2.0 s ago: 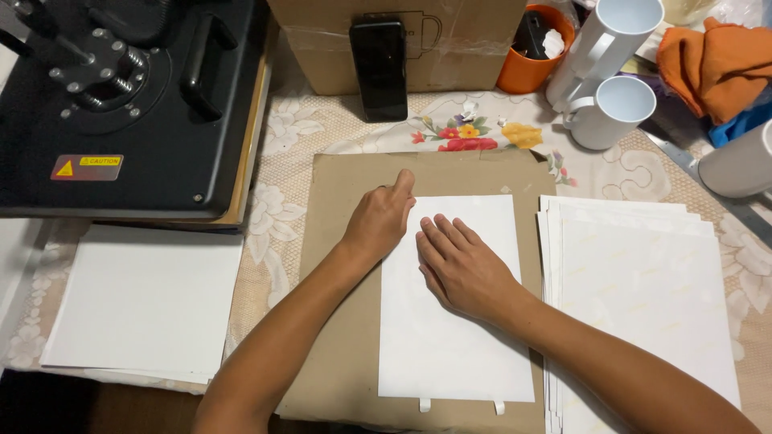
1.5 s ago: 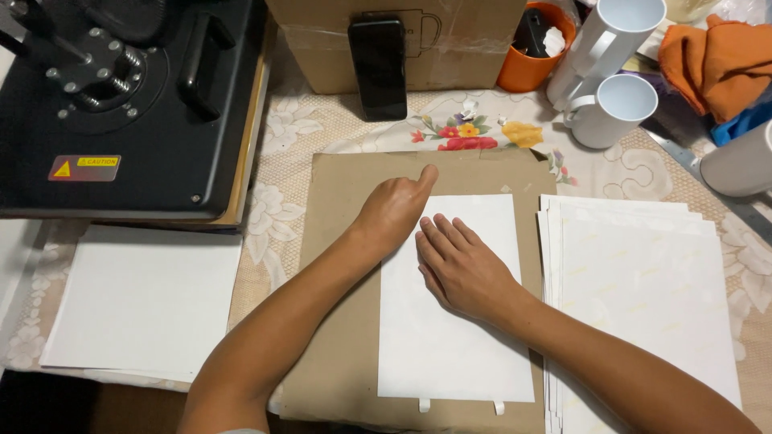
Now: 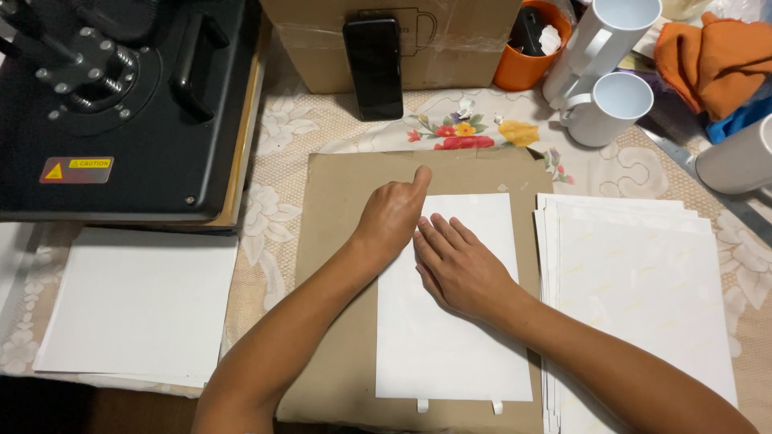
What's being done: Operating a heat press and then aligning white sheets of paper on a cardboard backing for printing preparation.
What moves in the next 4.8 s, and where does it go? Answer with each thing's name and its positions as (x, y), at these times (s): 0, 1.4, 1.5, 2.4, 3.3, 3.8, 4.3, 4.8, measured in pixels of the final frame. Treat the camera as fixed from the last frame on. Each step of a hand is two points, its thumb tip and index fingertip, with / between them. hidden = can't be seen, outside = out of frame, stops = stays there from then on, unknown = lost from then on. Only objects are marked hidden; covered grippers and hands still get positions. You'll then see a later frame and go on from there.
left hand: (411, 203)/(420, 192) (408, 196)/(413, 189) (407, 194)/(411, 188) (407, 189)/(413, 179) (438, 169)/(433, 149) (465, 200)/(484, 175) (468, 199)/(499, 176) (467, 199)/(502, 180)

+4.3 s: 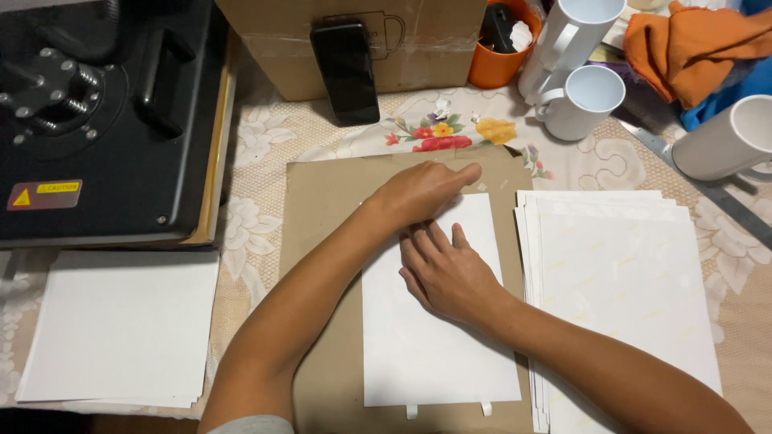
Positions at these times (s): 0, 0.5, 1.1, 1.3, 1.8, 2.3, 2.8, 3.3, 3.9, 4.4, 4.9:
left hand: (448, 199)/(477, 175) (447, 199)/(480, 179) (449, 199)/(465, 191) (447, 198)/(460, 187) (456, 205)/(479, 189) (452, 193)/(473, 177) (459, 199)/(477, 175) (454, 201)/(467, 188) (448, 198)/(453, 181) (463, 194)/(468, 186) (451, 194)/(454, 175)
right hand: (403, 269)/(405, 242) (404, 270)/(406, 241) (404, 272)/(411, 249) (403, 271)/(410, 247) (404, 271)/(412, 249) (406, 273)/(412, 251) (407, 274)/(413, 250) (410, 274)/(418, 254) (406, 269)/(409, 237) (414, 270)/(418, 244) (408, 269)/(412, 239)

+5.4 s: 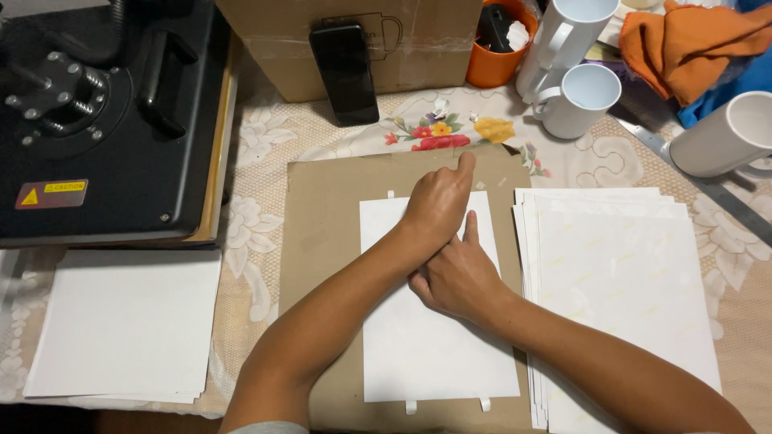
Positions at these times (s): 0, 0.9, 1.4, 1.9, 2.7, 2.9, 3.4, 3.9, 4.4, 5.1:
left hand: (461, 192)/(465, 182) (458, 199)/(462, 183) (443, 194)/(437, 177) (448, 201)/(465, 184) (445, 199)/(462, 181) (446, 198)/(464, 178) (451, 187)/(462, 171) (448, 181)/(460, 165) (446, 165)/(446, 150) (376, 280)/(354, 254)
right hand: (413, 270)/(417, 243) (414, 273)/(418, 245) (405, 268)/(405, 232) (407, 269)/(411, 240) (405, 267)/(409, 234) (406, 266)/(407, 232) (407, 267)/(406, 230) (405, 268)/(405, 229) (406, 267)/(406, 230) (502, 253)/(516, 218)

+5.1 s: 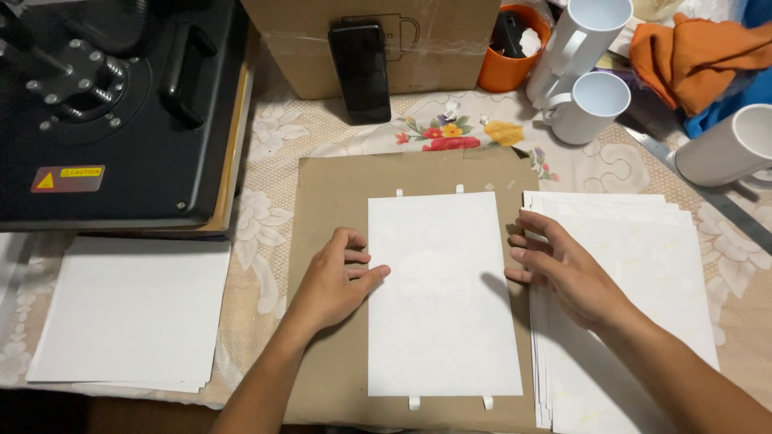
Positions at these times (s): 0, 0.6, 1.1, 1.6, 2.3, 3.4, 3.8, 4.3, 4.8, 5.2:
white paper sheet: (439, 293) (439, 266) (409, 247) (428, 270) stops
small white tape strip: (460, 188) (451, 111) (331, 111) (380, 176) (380, 190) hidden hidden hidden hidden hidden
small white tape strip: (399, 193) (399, 127) (428, 92) (440, 171) (439, 180) stops
left hand: (383, 274)/(361, 248) (399, 283)/(397, 228) (346, 236)/(365, 219) (386, 258)/(367, 243) (372, 208)/(375, 187) (376, 199)/(379, 196) (376, 198)/(379, 193) (377, 199)/(382, 197) (377, 196)/(379, 186) (377, 194)/(384, 184)
right hand: (508, 251)/(521, 218) (479, 234)/(472, 199) (427, 216)/(426, 152) (428, 250)/(417, 225) (399, 248)/(393, 222) stops

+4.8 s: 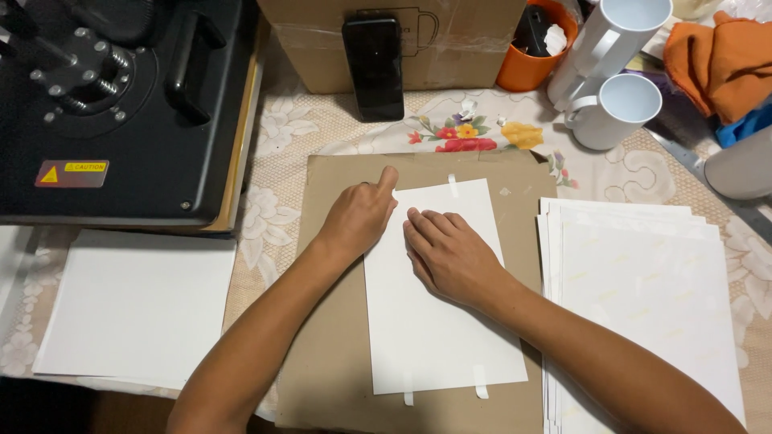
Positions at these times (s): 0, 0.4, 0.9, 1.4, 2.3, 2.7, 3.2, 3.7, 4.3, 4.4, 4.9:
left hand: (387, 199)/(390, 188) (388, 197)/(396, 187) (388, 200)/(386, 185) (387, 197)/(394, 186) (387, 202)/(387, 205) (387, 200)/(384, 204) (385, 195)/(383, 201) (383, 195)/(383, 201) (382, 188)/(384, 194) (380, 188)/(383, 193) (380, 185)/(383, 188)

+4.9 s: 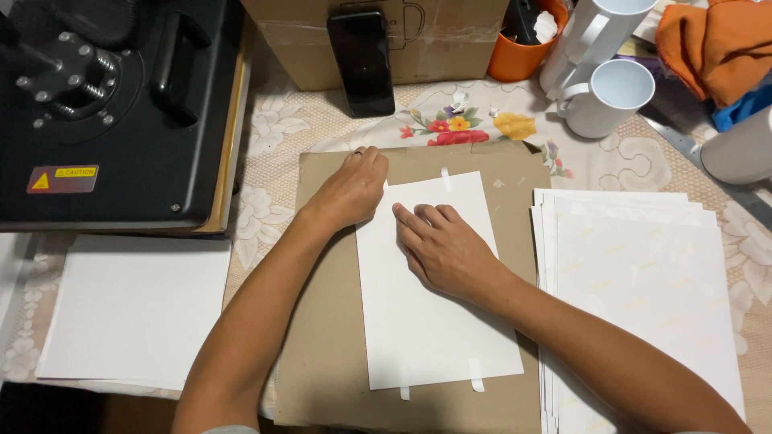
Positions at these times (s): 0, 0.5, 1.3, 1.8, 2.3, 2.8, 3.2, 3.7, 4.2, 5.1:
small white tape strip: (386, 188) (382, 184) (384, 182) (358, 155) (456, 104) (465, 103) stops
left hand: (373, 181)/(376, 184) (374, 172)/(369, 181) (379, 181)/(378, 185) (353, 146)/(350, 152) (453, 102)/(449, 101) (462, 119)/(457, 104) (436, 122)/(435, 91) (441, 189)/(449, 174) stops
right hand: (406, 250)/(398, 229) (406, 251)/(398, 231) (405, 250)/(398, 230) (406, 250)/(398, 231) (406, 250)/(399, 229) (406, 251)/(401, 230) (406, 252)/(399, 229) (406, 254)/(409, 230) (406, 255)/(413, 236) (409, 255)/(415, 238)

